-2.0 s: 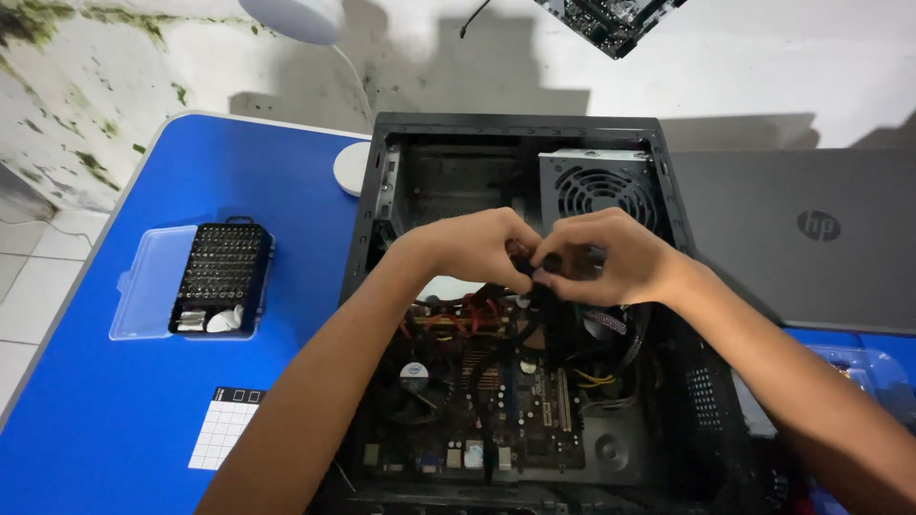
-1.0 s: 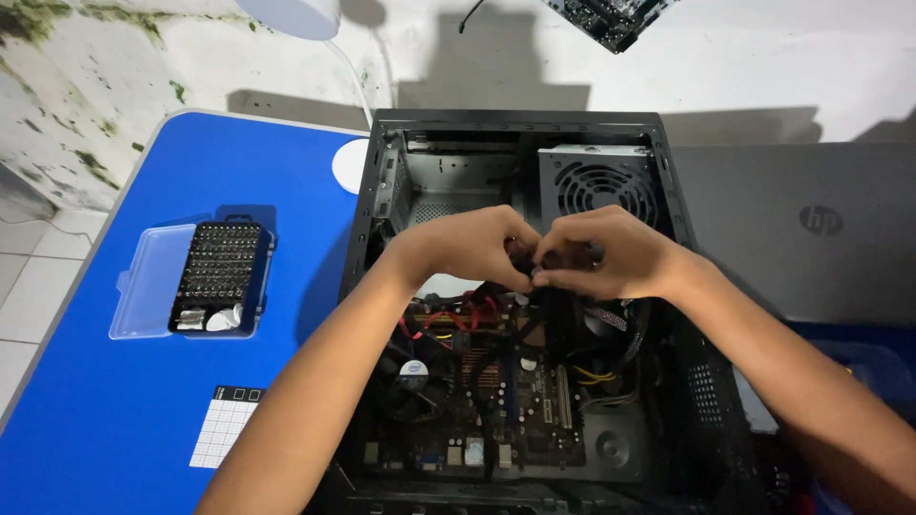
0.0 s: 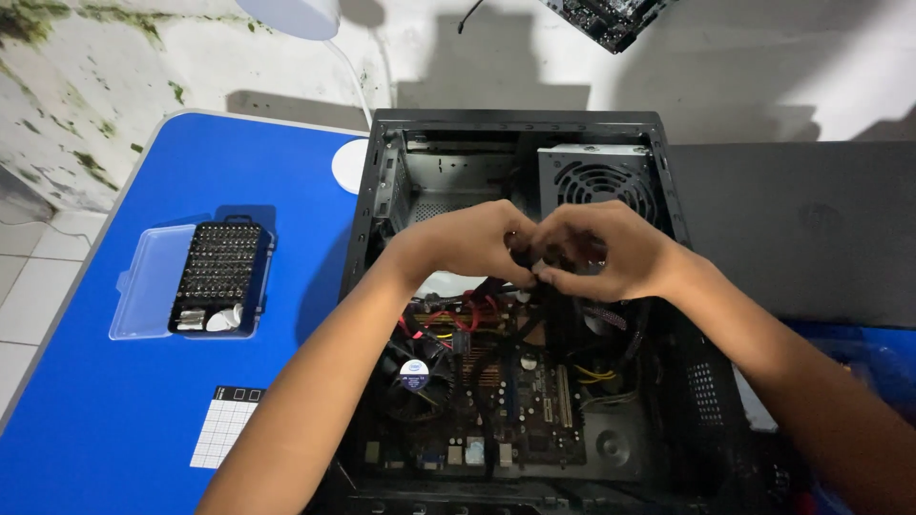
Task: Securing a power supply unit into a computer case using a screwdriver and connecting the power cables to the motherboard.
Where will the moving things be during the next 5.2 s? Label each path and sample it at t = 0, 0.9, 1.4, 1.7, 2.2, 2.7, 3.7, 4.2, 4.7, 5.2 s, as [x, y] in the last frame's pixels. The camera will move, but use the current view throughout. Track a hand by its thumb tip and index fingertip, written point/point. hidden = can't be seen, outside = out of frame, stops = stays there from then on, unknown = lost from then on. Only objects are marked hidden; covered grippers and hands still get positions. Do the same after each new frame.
right hand: [541, 277]/[536, 255] [539, 274]/[560, 260] [546, 270]/[548, 254] [545, 282]/[536, 264] [544, 284]/[547, 259] [547, 271]/[559, 257] stops

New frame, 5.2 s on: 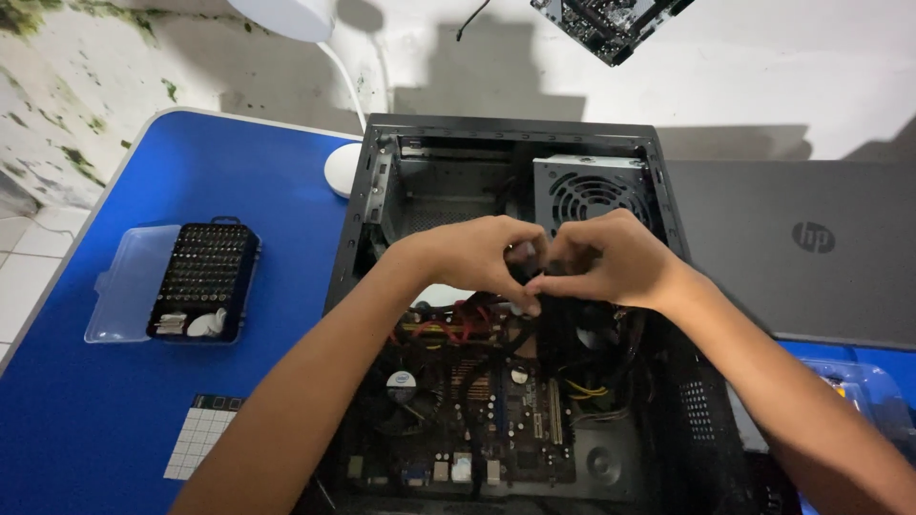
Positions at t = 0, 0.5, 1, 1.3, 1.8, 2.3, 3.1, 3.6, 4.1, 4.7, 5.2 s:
black and white precision screwdriver: [541, 267] [540, 267] [540, 269] [543, 278] [545, 269] [560, 256] [573, 252] [531, 321] [517, 361] [518, 404] [521, 405]
left hand: [534, 311]/[542, 273] [535, 316]/[544, 268] [535, 312]/[544, 274] [523, 292]/[533, 281] [524, 298]/[535, 277] [525, 287]/[534, 277] [548, 295]/[552, 278] [520, 373]/[508, 354] [509, 418]/[483, 387] [510, 449]/[486, 420] [512, 446]/[488, 417]
right hand: [542, 284]/[554, 271] [540, 281]/[557, 274] [542, 285]/[546, 276] [536, 299]/[533, 276] [540, 272]/[536, 268] [565, 227]/[567, 239] [572, 220]/[576, 241] [522, 311]/[525, 312] [506, 369]/[510, 361] [511, 425]/[514, 411] [510, 424]/[512, 409]

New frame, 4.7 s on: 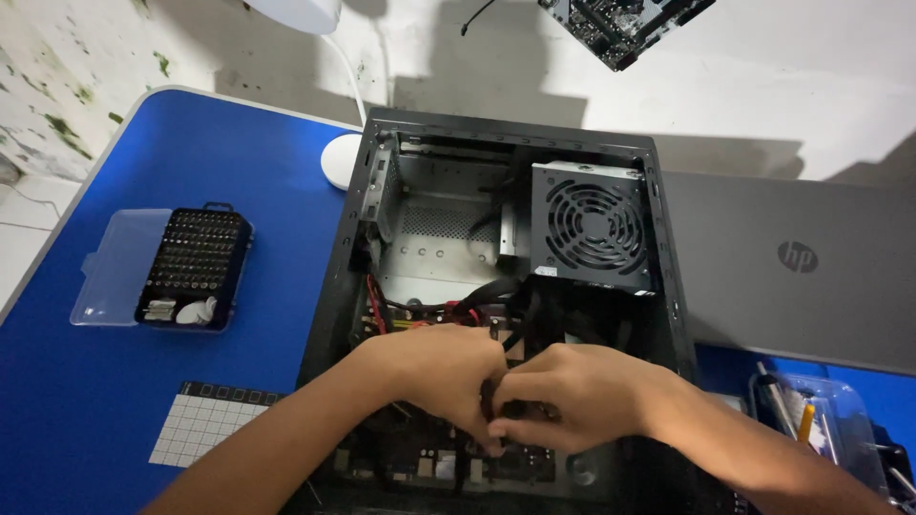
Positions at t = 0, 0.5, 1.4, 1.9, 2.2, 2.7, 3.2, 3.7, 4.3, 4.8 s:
left hand: [496, 453]/[474, 422] [498, 450]/[476, 420] [495, 458]/[476, 423] [497, 454]/[483, 422] [495, 449]/[470, 412] [499, 458]/[491, 431] [506, 466]/[496, 428] [508, 465]/[503, 433] [501, 470]/[502, 442] [505, 465]/[500, 428]

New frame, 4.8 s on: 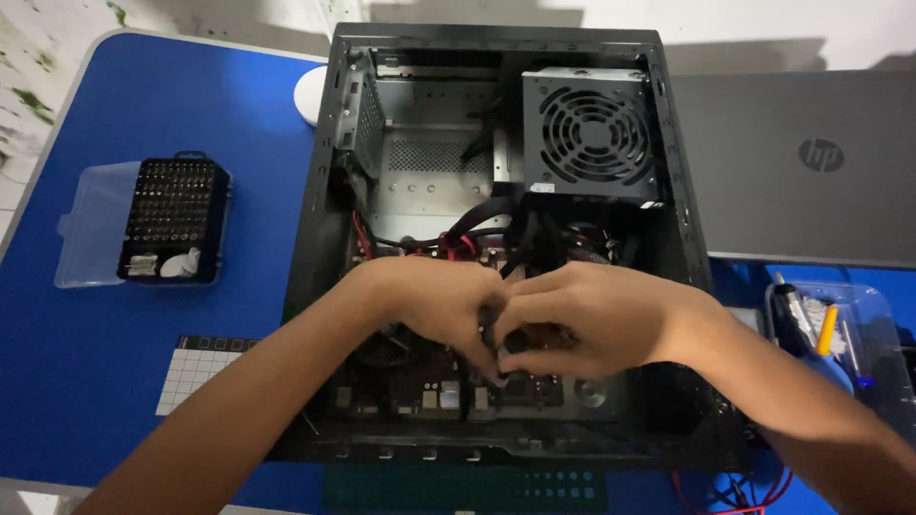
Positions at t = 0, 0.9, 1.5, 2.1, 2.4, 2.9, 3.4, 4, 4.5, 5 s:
black and white precision screwdriver: [512, 346] [522, 353] [527, 346] [519, 343] [517, 341] [520, 337] [520, 334] [523, 336] [532, 349] [527, 357]
left hand: [506, 386]/[500, 352] [495, 376]/[502, 348] [508, 384]/[484, 347] [510, 373]/[486, 345] [498, 371]/[503, 354] [503, 366]/[504, 341] [514, 371]/[505, 342] [520, 375]/[501, 350] [517, 396]/[490, 353] [497, 379]/[489, 360]
right hand: [504, 365]/[510, 346] [499, 392]/[508, 342] [497, 391]/[543, 337] [502, 383]/[550, 337] [516, 367]/[503, 345] [514, 365]/[497, 343] [506, 362]/[524, 327] [505, 355]/[545, 334] [501, 376]/[557, 340] [508, 384]/[508, 362]

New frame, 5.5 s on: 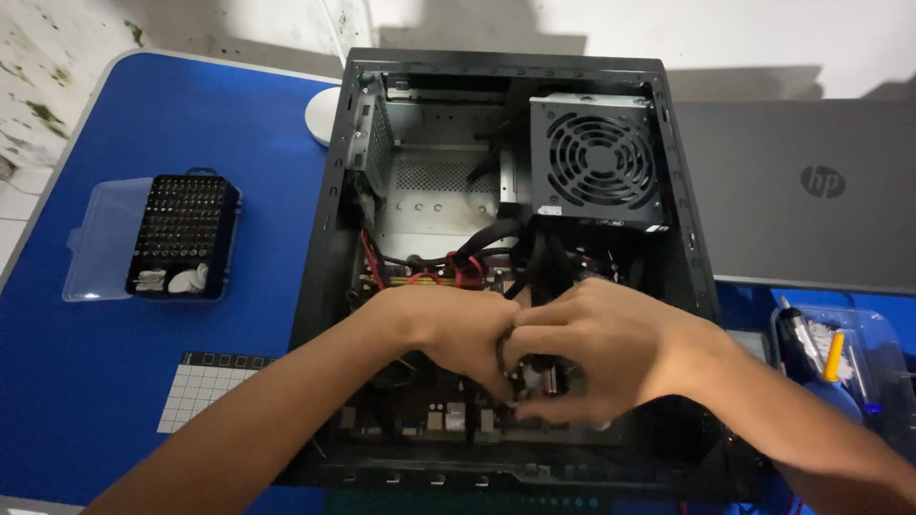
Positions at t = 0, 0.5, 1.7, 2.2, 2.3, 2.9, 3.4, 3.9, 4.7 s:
black and white precision screwdriver: [535, 370] [548, 358] [545, 365] [555, 346] [556, 344] [591, 312] [609, 276] [603, 197] [642, 130]
left hand: [515, 405]/[511, 379] [512, 393]/[497, 373] [490, 408]/[493, 395] [484, 399]/[488, 385] [485, 397]/[490, 384] [509, 349]/[506, 334] [521, 244]/[529, 229] [586, 187]/[586, 164] [619, 159]/[627, 156]
right hand: [515, 411]/[516, 370] [511, 391]/[547, 359] [535, 381]/[531, 376] [540, 363]/[544, 357] [539, 363]/[543, 357] [565, 307]/[571, 319] [621, 288]/[623, 275] [609, 241]/[617, 218] [640, 154]/[652, 152]

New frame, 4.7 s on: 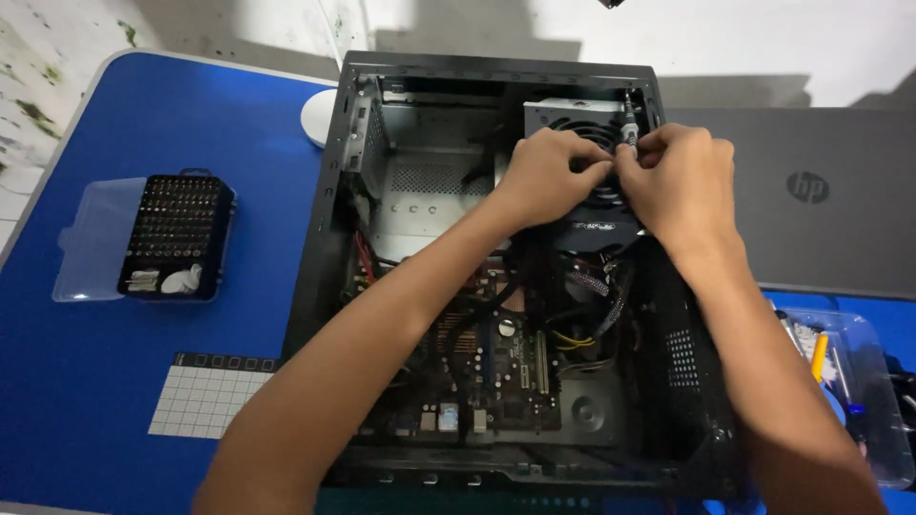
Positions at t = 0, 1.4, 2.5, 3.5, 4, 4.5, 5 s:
left hand: [607, 163]/[615, 160] [621, 195]/[614, 164] [638, 198]/[611, 173] [619, 192]/[614, 155] [627, 194]/[618, 173] [623, 192]/[612, 183] [616, 190]/[610, 180]
right hand: [628, 158]/[639, 156] [629, 151]/[639, 145] [632, 145]/[647, 149] [629, 150]/[651, 164] [632, 147]/[645, 154] [644, 149]/[647, 160] [637, 131]/[655, 145]

